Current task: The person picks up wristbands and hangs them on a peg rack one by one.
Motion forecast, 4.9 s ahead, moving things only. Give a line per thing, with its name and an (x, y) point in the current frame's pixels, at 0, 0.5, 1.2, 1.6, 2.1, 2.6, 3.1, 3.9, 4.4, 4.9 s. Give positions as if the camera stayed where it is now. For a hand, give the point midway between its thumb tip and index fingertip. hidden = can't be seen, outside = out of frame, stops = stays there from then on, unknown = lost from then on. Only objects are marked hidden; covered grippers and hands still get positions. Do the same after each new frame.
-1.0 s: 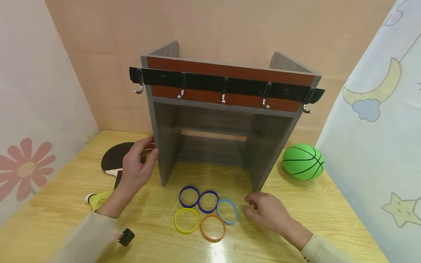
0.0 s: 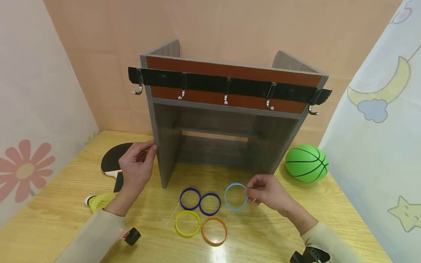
light blue wristband: (236, 197) (206, 159) (155, 120) (145, 99) (145, 105) stops
right hand: (249, 195) (225, 167) (176, 129) (165, 114) (160, 117) (164, 124) (193, 160) (224, 215) (227, 225) (223, 230)

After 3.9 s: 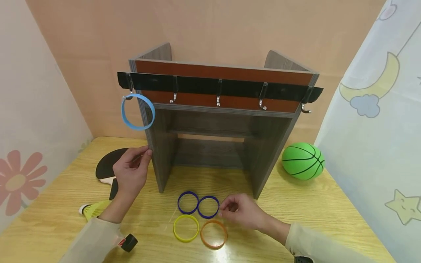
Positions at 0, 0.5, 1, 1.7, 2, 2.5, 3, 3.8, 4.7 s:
orange wristband: (214, 235) (214, 235) (213, 235) (220, 238) (225, 236) (232, 222) (240, 200) (240, 164) (210, 134)
right hand: (223, 217) (226, 227) (222, 232) (228, 232) (237, 229) (249, 222) (259, 208) (258, 178) (228, 149)

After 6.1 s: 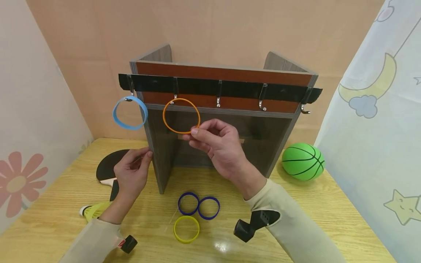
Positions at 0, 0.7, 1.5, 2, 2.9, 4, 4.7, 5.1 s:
dark blue wristband: (209, 208) (209, 208) (209, 208) (209, 208) (209, 208) (211, 208) (216, 208) (219, 199)
right hand: (197, 130) (196, 135) (205, 161) (211, 186) (221, 200) (223, 205) (228, 207) (234, 201)

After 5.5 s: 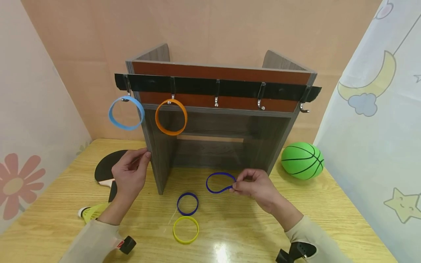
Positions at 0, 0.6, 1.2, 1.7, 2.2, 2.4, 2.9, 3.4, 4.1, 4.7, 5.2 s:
dark blue wristband: (221, 183) (222, 163) (219, 134) (221, 115) (221, 117) (221, 118) (214, 118) stops
right hand: (239, 188) (244, 171) (240, 147) (241, 133) (239, 134) (237, 135) (234, 143) (218, 180) (205, 220) (199, 227) (197, 227)

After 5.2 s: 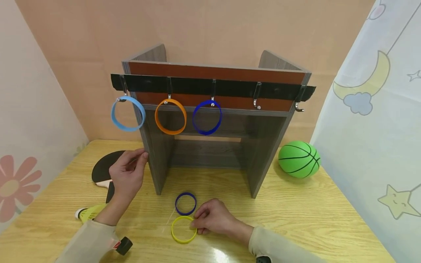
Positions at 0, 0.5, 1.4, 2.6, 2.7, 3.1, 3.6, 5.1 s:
yellow wristband: (184, 229) (184, 230) (196, 222) (234, 159) (239, 154) (254, 135) (258, 122) (250, 121)
right hand: (195, 226) (195, 228) (211, 223) (253, 171) (258, 167) (269, 152) (273, 138) (261, 142)

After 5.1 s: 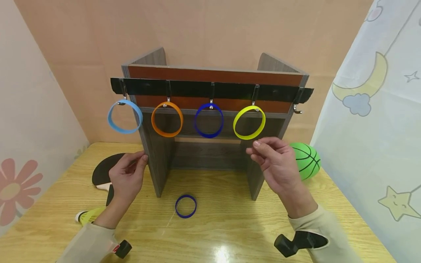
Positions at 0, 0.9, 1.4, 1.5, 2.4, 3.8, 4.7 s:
dark blue wristband: (186, 206) (186, 206) (186, 206) (186, 206) (186, 207) (201, 216) (217, 206)
right hand: (260, 144) (212, 192) (202, 208) (201, 209) (196, 209) (216, 216) (238, 204)

